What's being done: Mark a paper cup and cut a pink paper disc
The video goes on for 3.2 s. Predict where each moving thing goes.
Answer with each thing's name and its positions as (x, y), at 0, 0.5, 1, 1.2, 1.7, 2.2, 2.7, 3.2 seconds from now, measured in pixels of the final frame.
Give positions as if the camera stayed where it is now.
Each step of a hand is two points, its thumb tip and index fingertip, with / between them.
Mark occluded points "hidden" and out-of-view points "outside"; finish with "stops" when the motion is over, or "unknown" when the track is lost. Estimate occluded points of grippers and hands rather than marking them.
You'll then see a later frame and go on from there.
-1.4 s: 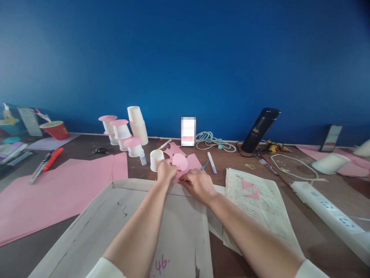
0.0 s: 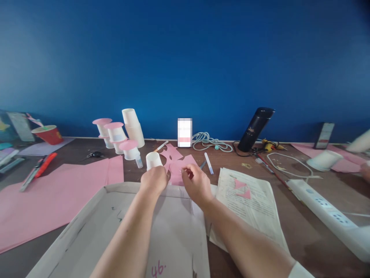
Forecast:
left hand: (170, 173)/(166, 180) (170, 186)/(169, 184) (183, 165)/(183, 163) (184, 166)/(185, 163) (183, 167)/(185, 164) (183, 168)/(183, 165) (185, 168)/(183, 166) (184, 169)/(184, 168)
right hand: (184, 171)/(182, 172) (191, 165)/(190, 166) (187, 164)/(183, 166) (188, 165)/(183, 165) (186, 166)/(183, 164) (185, 167)/(185, 165) stops

